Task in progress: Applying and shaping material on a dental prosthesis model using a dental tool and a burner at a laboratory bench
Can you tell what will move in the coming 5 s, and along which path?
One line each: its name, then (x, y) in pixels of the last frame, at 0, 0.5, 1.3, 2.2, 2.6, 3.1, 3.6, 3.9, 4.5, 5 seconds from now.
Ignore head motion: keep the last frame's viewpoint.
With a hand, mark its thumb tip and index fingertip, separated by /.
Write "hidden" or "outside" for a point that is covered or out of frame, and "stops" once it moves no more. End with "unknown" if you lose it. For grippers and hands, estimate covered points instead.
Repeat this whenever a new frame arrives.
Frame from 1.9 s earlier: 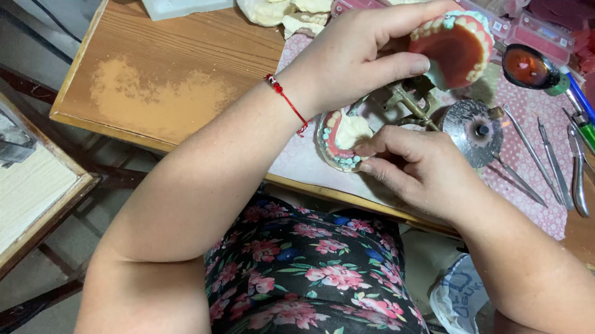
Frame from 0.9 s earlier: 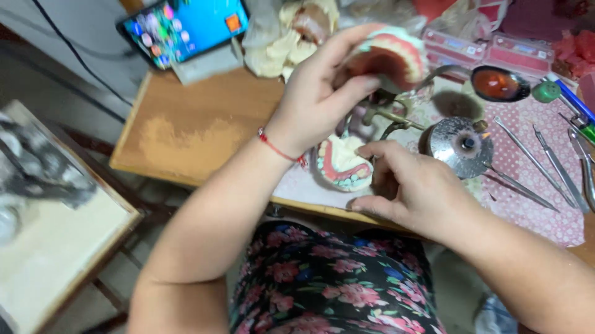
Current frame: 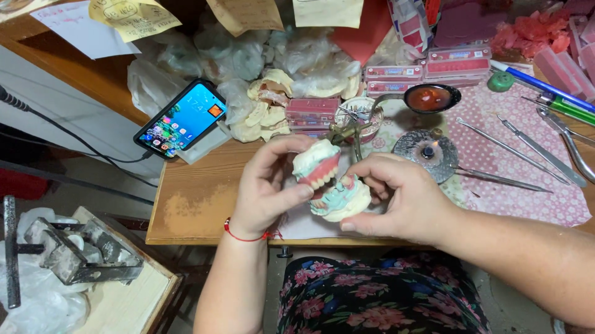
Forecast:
hinged articulator with denture casts: (333, 176) (334, 183) (330, 191) (327, 167) stops
left hand: (311, 189)/(305, 148) (340, 253)/(314, 156) (342, 219)/(310, 170) (317, 114)/(354, 135) (324, 129)/(357, 147) (318, 126)/(354, 143) (317, 124)/(352, 142) stops
right hand: (344, 224)/(348, 184) (345, 227)/(349, 186) (347, 234)/(349, 195) (335, 221)/(342, 188) (338, 209)/(329, 202) (338, 207)/(331, 203) (337, 206)/(328, 202) (337, 205)/(330, 202) (338, 207)/(329, 203) (345, 219)/(329, 187)

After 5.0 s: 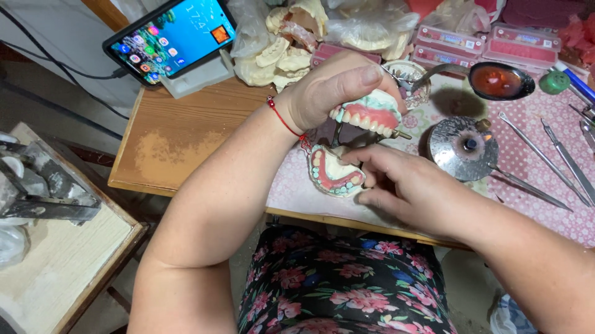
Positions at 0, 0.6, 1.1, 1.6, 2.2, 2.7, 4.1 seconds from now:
hinged articulator with denture casts: (352, 141) (374, 154) (384, 151) (369, 170) (376, 175) stops
left hand: (382, 76)/(401, 114) (389, 134)/(401, 121) (389, 127)/(427, 100) (380, 204)/(371, 144) (387, 203)/(384, 153) (386, 199)/(384, 156) (391, 199)/(386, 157)
right hand: (357, 201)/(345, 161) (376, 212)/(376, 157) (382, 207)/(383, 149) (379, 227)/(369, 178) (386, 196)/(393, 194) (384, 199)/(375, 202) (390, 202)/(383, 190)

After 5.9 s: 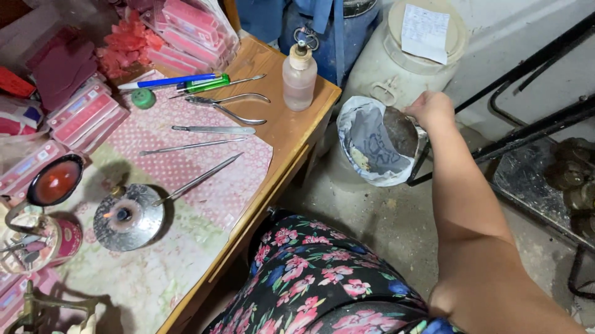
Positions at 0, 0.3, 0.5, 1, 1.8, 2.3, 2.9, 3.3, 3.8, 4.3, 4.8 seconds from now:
metal wax spatula: (200, 179) (200, 179) (200, 179) (197, 192) (176, 197) (157, 204) (155, 181) (131, 162) (105, 267) (85, 310) (90, 302)
right hand: (407, 111)/(410, 108) (404, 109)/(403, 110) (373, 91)/(379, 109) (228, 177)/(224, 186) (184, 179)/(174, 190) (171, 191)/(162, 194) (163, 167)/(158, 168) (131, 152)/(135, 152) (120, 240)/(124, 242) (111, 286)/(108, 283) (114, 283)/(114, 277)

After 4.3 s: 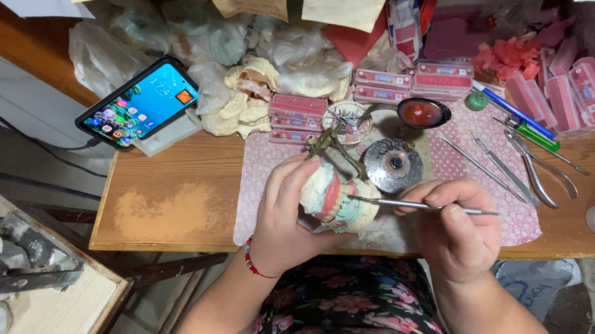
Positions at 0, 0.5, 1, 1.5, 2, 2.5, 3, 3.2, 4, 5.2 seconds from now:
metal wax spatula: (424, 206) (427, 204) (451, 203) (454, 170) (458, 170) (482, 147) (431, 206) (425, 211) (427, 207) (429, 212)
right hand: (450, 210)/(433, 202) (451, 210)/(435, 202) (474, 209)/(449, 199) (472, 163)/(456, 164) (485, 162)/(464, 165) (498, 138)/(479, 139) (449, 215)/(429, 203) (440, 222)/(421, 210) (442, 217)/(419, 205) (449, 228)/(419, 211)

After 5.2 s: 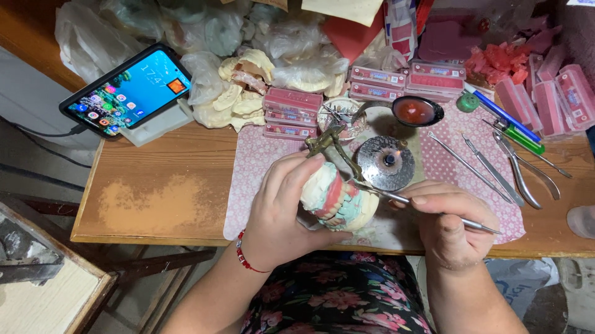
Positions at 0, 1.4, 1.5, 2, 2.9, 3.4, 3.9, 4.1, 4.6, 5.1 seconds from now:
metal wax spatula: (424, 207) (428, 209) (424, 211) (423, 210) (424, 218) (427, 220) (419, 220) (418, 218) (418, 213) (425, 221)
right hand: (446, 221)/(416, 204) (447, 218)/(425, 205) (441, 222)/(420, 208) (440, 221)/(419, 208) (439, 229)/(417, 219) (438, 232)/(417, 220) (430, 233)/(410, 219) (430, 231)/(411, 217) (431, 226)/(411, 212) (439, 233)/(418, 221)

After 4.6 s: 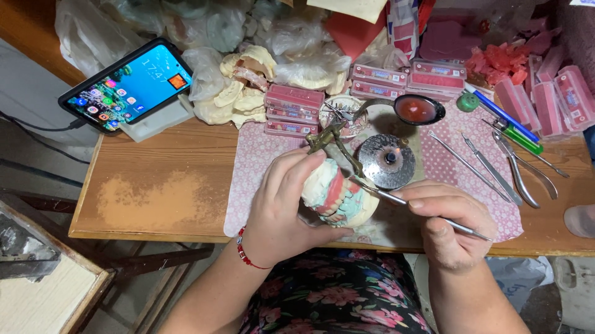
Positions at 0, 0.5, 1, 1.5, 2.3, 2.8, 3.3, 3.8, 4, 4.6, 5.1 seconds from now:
hinged articulator with denture casts: (339, 187) (340, 188) (340, 188) (339, 187) (339, 190) (333, 187) (285, 170) (26, 301) outside outside (111, 307)
metal wax spatula: (421, 210) (428, 218) (429, 218) (431, 215) (483, 151) (494, 162) (439, 179) (440, 186) stops
left hand: (353, 230)/(319, 157) (354, 231)/(320, 158) (355, 231)/(319, 157) (354, 231)/(320, 157) (352, 236)/(320, 159) (349, 229)/(309, 156) (317, 214)/(249, 140) (121, 321)/outside outside outside (177, 327)/(47, 299)
right hand: (434, 223)/(414, 209) (441, 230)/(420, 218) (441, 229)/(421, 219) (444, 226)/(425, 216) (488, 147)/(477, 141) (490, 212)/(489, 148) (452, 183)/(444, 178) (270, 247)/(294, 176) (192, 237)/(221, 162) outside/(119, 321) (359, 228)/(360, 214)

